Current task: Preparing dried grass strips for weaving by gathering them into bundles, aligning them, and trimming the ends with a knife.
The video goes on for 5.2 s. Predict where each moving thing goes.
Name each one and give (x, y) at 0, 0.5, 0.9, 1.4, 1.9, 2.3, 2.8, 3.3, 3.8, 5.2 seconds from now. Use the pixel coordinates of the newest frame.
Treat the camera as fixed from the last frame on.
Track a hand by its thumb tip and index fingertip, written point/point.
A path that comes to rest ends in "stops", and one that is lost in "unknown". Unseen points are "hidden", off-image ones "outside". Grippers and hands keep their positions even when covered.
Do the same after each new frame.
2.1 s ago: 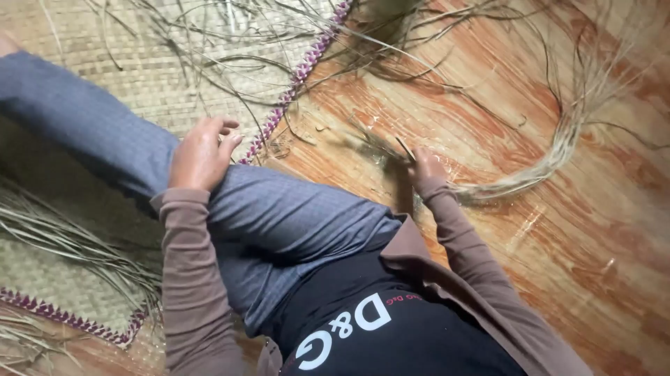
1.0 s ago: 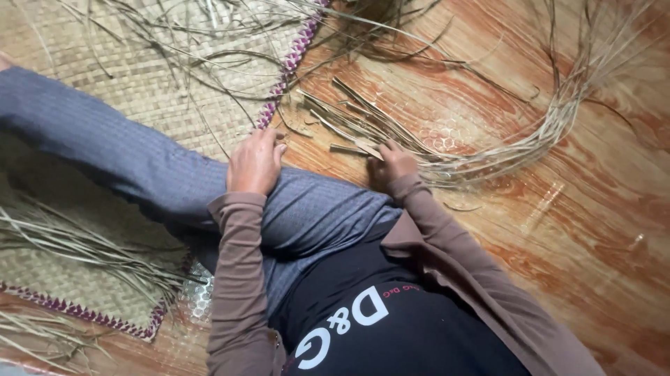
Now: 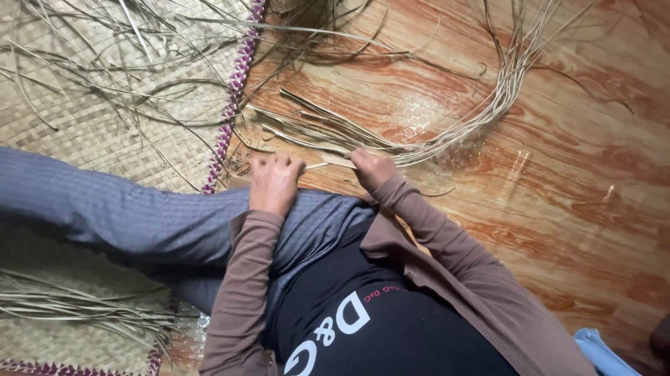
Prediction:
flat bamboo scraper blade: (340, 161) (348, 117) (347, 112) (361, 116) (353, 119) (350, 109) (339, 122) (317, 93) (340, 112) hidden
slim curved bundle of grass strips: (440, 144) (437, 141) (442, 147) (442, 143) (446, 158) (444, 150) (445, 151) (442, 153) (491, 182) (491, 182)
left hand: (301, 168)/(298, 169) (251, 136)/(240, 115) (266, 117)/(252, 93) (263, 119)/(246, 99) (288, 119)/(296, 121) (268, 114)/(269, 103) (302, 130)/(303, 127) (271, 114)/(269, 111) (237, 111)/(225, 101) (308, 164)/(300, 148)
right hand: (348, 164)/(349, 158) (346, 124)/(354, 117) (354, 125)/(357, 115) (367, 129)/(366, 121) (365, 131)/(364, 121) (363, 122)/(366, 116) (350, 130)/(354, 120) (326, 103)/(331, 91) (352, 124)/(358, 103) (329, 2)/outside

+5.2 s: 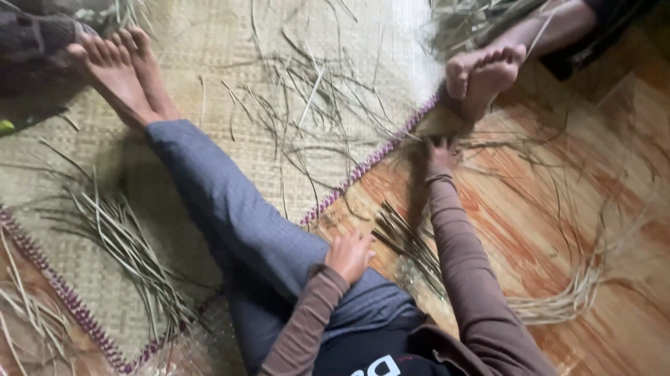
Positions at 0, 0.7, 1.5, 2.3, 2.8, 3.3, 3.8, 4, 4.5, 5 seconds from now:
single pale grass strip: hidden hidden (362, 151) (282, 170) hidden hidden hidden hidden hidden hidden
left hand: (373, 253)/(371, 239) (378, 236)/(377, 225) (317, 181)/(309, 161) (199, 203)/(210, 208) (209, 171)/(210, 169) (339, 186)/(328, 166) (361, 233)/(353, 212) (359, 257)/(356, 259) (388, 346)/(385, 314) (285, 210)/(289, 202)
right hand: (426, 164)/(419, 132) (382, 135)/(385, 130) (392, 134)/(385, 139) (367, 139)/(372, 139) (449, 121)/(450, 113) (374, 151)/(374, 143) (292, 134)/(294, 134) (286, 112)/(292, 121) (262, 134)/(265, 122) (282, 213)/(277, 206)

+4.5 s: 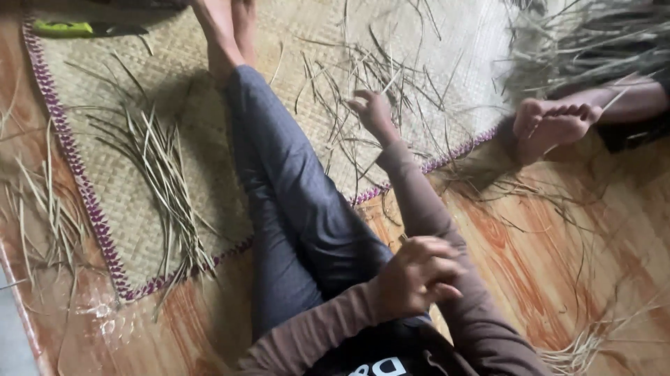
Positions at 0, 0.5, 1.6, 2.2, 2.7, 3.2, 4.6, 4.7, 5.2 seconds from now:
left hand: (460, 295)/(460, 271) (350, 174)/(354, 169) (349, 176)/(351, 171) (347, 174)/(352, 169) (323, 187)/(321, 182) (185, 281)/(182, 275) outside outside outside
right hand: (347, 103)/(351, 95) (351, 173)/(344, 167) (352, 180)/(354, 174) (353, 182)/(355, 178) (326, 175)/(328, 181) (290, 206)/(279, 193) (293, 175)/(284, 168) (295, 171)/(286, 165) (301, 181)/(290, 176)

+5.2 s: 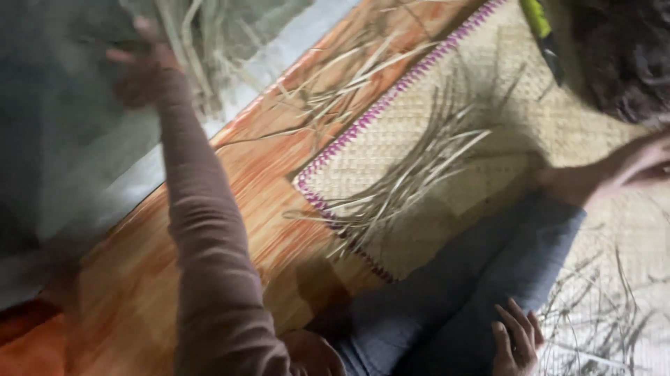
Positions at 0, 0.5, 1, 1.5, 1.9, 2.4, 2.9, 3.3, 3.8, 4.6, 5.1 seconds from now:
thick bundle of long grass strips: (204, 37) (209, 20) (163, 32) (157, 32) (163, 30) (213, 47) (197, 100) (184, 142) (209, 166) (222, 172) (229, 177)
left hand: (142, 19)/(107, 56) outside (241, 3)/outside (196, 65)/(105, 48) (164, 68)/(132, 57) (236, 98)/(236, 85) (154, 70)/(157, 65) (334, 210)/(334, 207) (366, 237)/(366, 237) (374, 253)/(369, 252) (277, 191)/(274, 194)
right hand: (494, 327)/(497, 314) (489, 329)/(494, 317) (487, 318)/(492, 305) (497, 325)/(498, 312) (498, 333)/(496, 320) (507, 329)/(503, 315) (508, 347)/(501, 333) (506, 349)/(506, 334) (494, 322)/(500, 288) (395, 312)/(391, 304) (436, 362)/(433, 360)

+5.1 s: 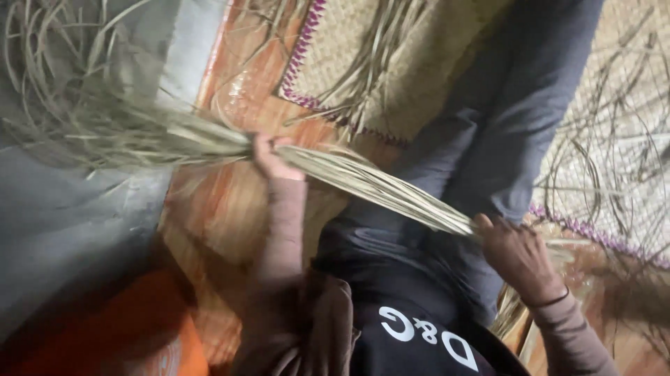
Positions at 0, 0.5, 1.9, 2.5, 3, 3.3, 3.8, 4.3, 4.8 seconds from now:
thick bundle of long grass strips: (225, 144) (305, 192) (346, 193) (388, 207) stops
left hand: (265, 136)/(264, 141) (281, 144)/(244, 118) (441, 242)/(488, 204) (445, 293)/(465, 265) (426, 275)/(438, 260) (513, 298)/(518, 300) (510, 285)/(509, 290) (480, 290)/(480, 286) (488, 284)/(499, 273)
right hand: (489, 226)/(485, 224) (497, 222)/(485, 216) (450, 281)/(455, 273) (431, 267)/(436, 266) (532, 311)/(532, 308) (530, 319)/(527, 316) (520, 308)/(516, 297) (525, 306)/(521, 293) (521, 305)/(515, 302)

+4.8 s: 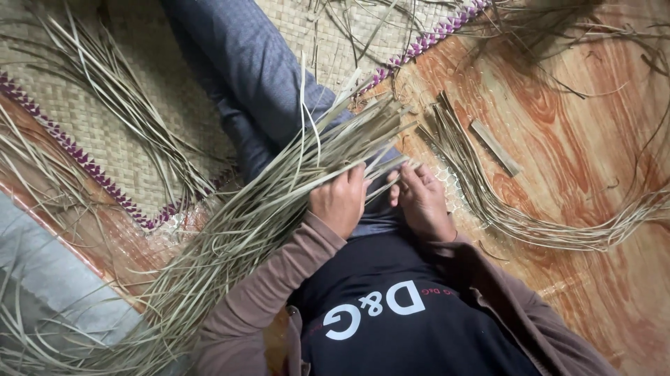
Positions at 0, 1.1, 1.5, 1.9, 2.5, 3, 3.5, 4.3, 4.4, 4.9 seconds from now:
left hand: (367, 183)/(358, 170) (338, 180)/(332, 173) (343, 194)/(334, 199) (353, 195)/(347, 194) (348, 199)/(348, 200) (329, 187)/(323, 177) (318, 189)/(320, 184) (343, 176)/(330, 181) (304, 144)/(293, 150) (299, 146)/(305, 126)
right hand: (408, 167)/(405, 167) (391, 176)/(384, 178) (390, 177)/(388, 174) (390, 175)/(386, 168) (389, 172)/(381, 168) (390, 171)/(383, 171) (387, 175)/(380, 172) (381, 190)/(374, 190) (379, 190)/(372, 189) (379, 174)/(373, 169)

